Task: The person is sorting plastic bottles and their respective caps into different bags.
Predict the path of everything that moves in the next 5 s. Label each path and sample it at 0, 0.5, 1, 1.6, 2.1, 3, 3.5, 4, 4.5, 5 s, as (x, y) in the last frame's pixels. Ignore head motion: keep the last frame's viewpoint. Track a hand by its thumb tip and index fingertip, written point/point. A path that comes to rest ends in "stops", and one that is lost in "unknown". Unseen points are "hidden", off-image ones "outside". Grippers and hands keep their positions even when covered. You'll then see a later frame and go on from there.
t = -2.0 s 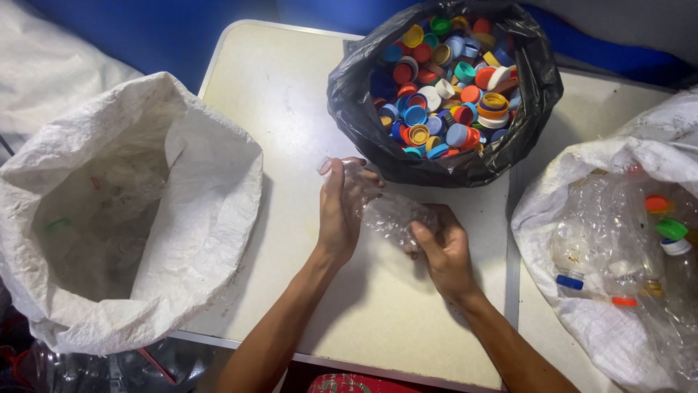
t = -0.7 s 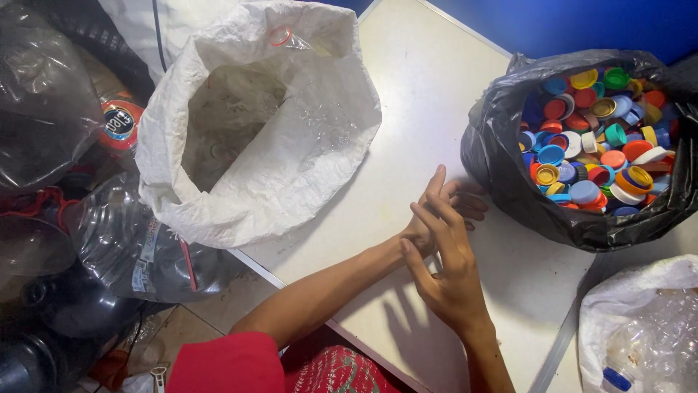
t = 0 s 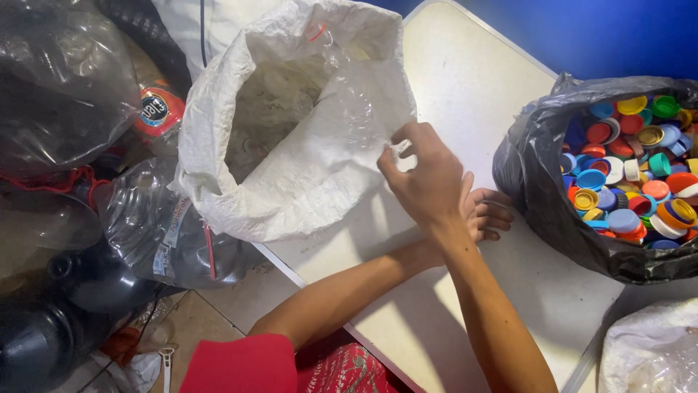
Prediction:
small clear plastic bottle: (665, 369) (665, 369) (665, 369) (665, 369) (665, 369) (679, 372) (539, 291) (535, 293) (533, 301) (534, 290)
dark blue bottle cap: outside outside outside outside outside outside (669, 368) (601, 288) (640, 296) outside
left hand: (466, 175)/(505, 203) (480, 191)/(506, 204) (473, 172)/(507, 203) (486, 186)/(506, 203) (530, 246)/(537, 244) (557, 265)/(552, 244) (534, 315)/(560, 259) (550, 322)/(546, 269) (575, 308)/(568, 306) (573, 273)/(579, 293)
right hand: (388, 147)/(399, 139) (401, 124)/(407, 107) (348, 117)/(340, 96) (580, 261)/(588, 250) outside outside (618, 277)/(589, 290) (626, 283)/(588, 289) (668, 309)/(634, 282) (677, 328)/outside

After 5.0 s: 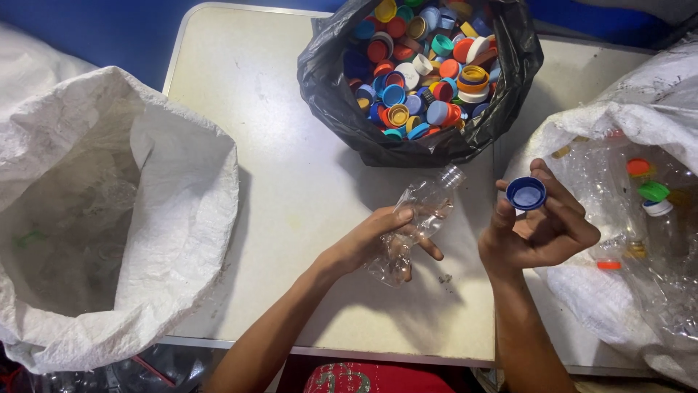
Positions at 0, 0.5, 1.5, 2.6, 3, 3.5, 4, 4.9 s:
small clear plastic bottle: (417, 227) (419, 231) (410, 216) (379, 245) (379, 223) (370, 241) (374, 281) (366, 224)
dark blue bottle cap: (526, 193) (493, 151) (430, 70) stops
left hand: (409, 208)/(443, 211) (411, 211)/(443, 215) (415, 256)/(407, 182) (383, 246)/(383, 238) (391, 212)/(392, 201) (377, 209)/(381, 218) (388, 273)/(379, 276) (342, 185)/(360, 192)
right hand: (503, 203)/(558, 198) (489, 104)/(502, 102) (396, 260)/(399, 216) (367, 273)/(369, 266) (372, 258)/(377, 230) (371, 268)/(376, 243) (379, 325)/(372, 309) (374, 250)/(385, 210)

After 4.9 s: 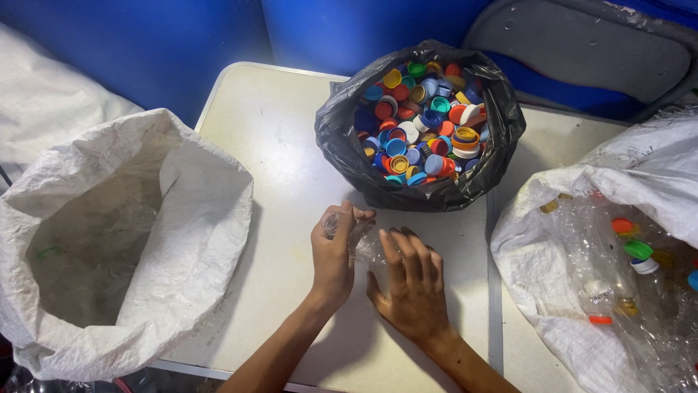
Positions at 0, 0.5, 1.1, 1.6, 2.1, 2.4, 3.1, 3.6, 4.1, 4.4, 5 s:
small clear plastic bottle: (366, 247) (381, 267) (382, 278) (383, 289) (392, 323) (399, 343) (382, 248) (92, 298) hidden hidden hidden
left hand: (348, 208)/(364, 216) (387, 238)/(393, 246) (391, 249)/(383, 263) (394, 264)/(380, 272) (408, 320)/(390, 316) (422, 351)/(403, 349) (313, 227)/(357, 214) (309, 218)/(345, 196) (354, 214)/(376, 218) (365, 219)/(380, 223) (379, 221)/(391, 225)
right hand: (373, 273)/(385, 234) (380, 285)/(390, 248) (378, 310)/(378, 257) (383, 334)/(376, 308) (395, 356)/(375, 338) (401, 342)/(383, 314) (438, 252)/(445, 219) (211, 343)/(225, 254) (322, 320)/(316, 278) (424, 273)/(432, 241) (638, 302)/(651, 299)

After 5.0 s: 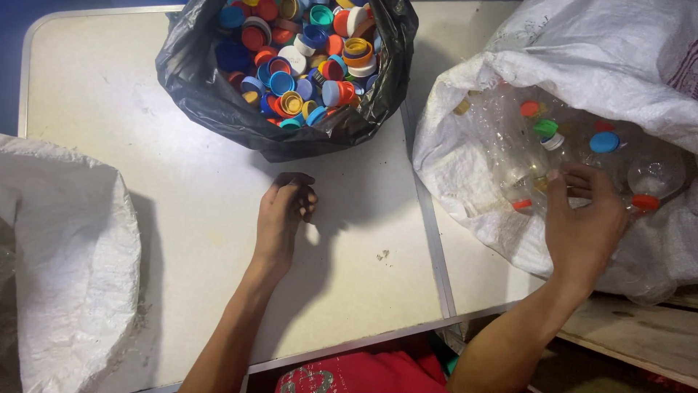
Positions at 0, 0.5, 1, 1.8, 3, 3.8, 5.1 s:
clear plastic bottle with orange neck ring: (513, 159) (531, 162) (388, 219) (354, 258) (355, 279) (350, 271) (271, 203)
orange bottle cap: (521, 204) (564, 197) (461, 200) hidden (410, 4) hidden hidden
left hand: (294, 183)/(310, 183) (306, 188)/(319, 190) (358, 240)/(327, 183) (381, 274)/(387, 233) (368, 281)/(397, 274) (360, 271)/(393, 253) (251, 178)/(242, 176)
right hand: (557, 178)/(567, 170) (513, 186)/(552, 157) (421, 209)/(429, 184) (397, 202)/(403, 211) (397, 17)/(423, 3) (409, 57)/outside (289, 225)/(300, 180)

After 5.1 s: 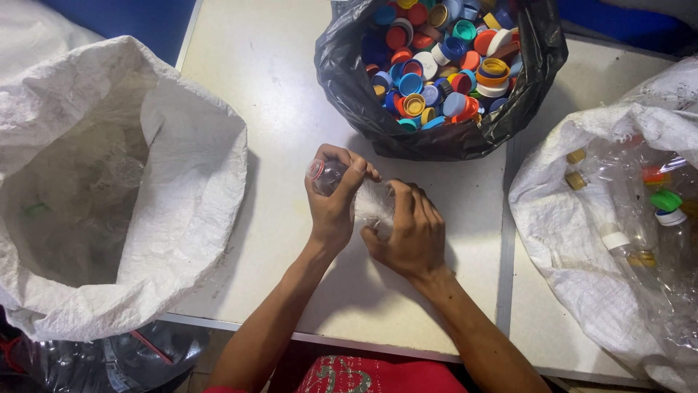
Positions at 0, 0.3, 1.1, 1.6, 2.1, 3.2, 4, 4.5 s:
clear plastic bottle with orange neck ring: (362, 196) (361, 198) (366, 222) (371, 273) (375, 201) (361, 219) (369, 245) (424, 185)
left hand: (362, 169)/(352, 164) (370, 172)/(364, 172) (388, 216)/(381, 207) (394, 277)/(407, 268) (359, 160)/(363, 167) (367, 178)/(374, 198) (381, 225)/(372, 249) (325, 169)/(380, 165)
right hand: (367, 222)/(392, 184) (364, 221)/(385, 197) (358, 273)/(365, 259) (371, 336)/(375, 323) (373, 236)/(390, 203) (396, 244)/(376, 259) (399, 267)/(376, 275) (466, 207)/(492, 187)

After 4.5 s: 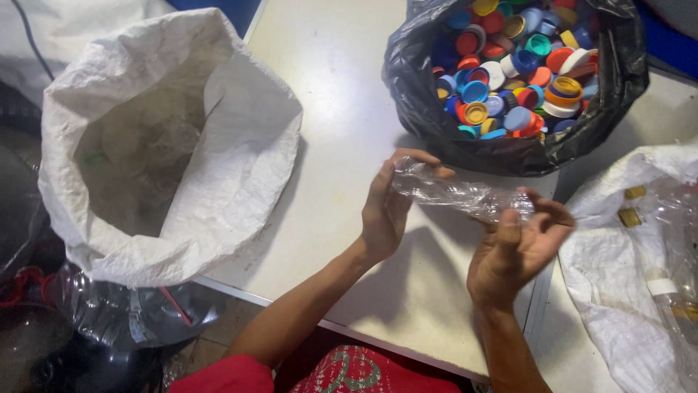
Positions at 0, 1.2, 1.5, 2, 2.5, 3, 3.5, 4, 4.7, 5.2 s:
clear plastic bottle with orange neck ring: (460, 192) (186, 174) stops
tall clear bottle with white cap: (681, 333) (681, 333) (681, 333) (697, 338) outside (631, 288) (547, 226) (500, 204) (525, 182) (542, 198)
left hand: (374, 159)/(428, 162) (435, 192)/(449, 207) (445, 198)/(454, 211) (457, 210)/(459, 221) (463, 215)/(462, 226) (462, 211)/(461, 228) (474, 235)/(471, 200) (480, 260)/(463, 199) (463, 232)/(450, 195) (472, 249)/(463, 198)
right hand: (511, 215)/(539, 199) (471, 223)/(473, 211) (641, 245)/(643, 235) (693, 323)/outside (686, 302)/outside (689, 278)/(678, 289) (563, 184)/(570, 212) (531, 170)/(524, 151) (588, 100)/(606, 141) (638, 152)/(647, 163)

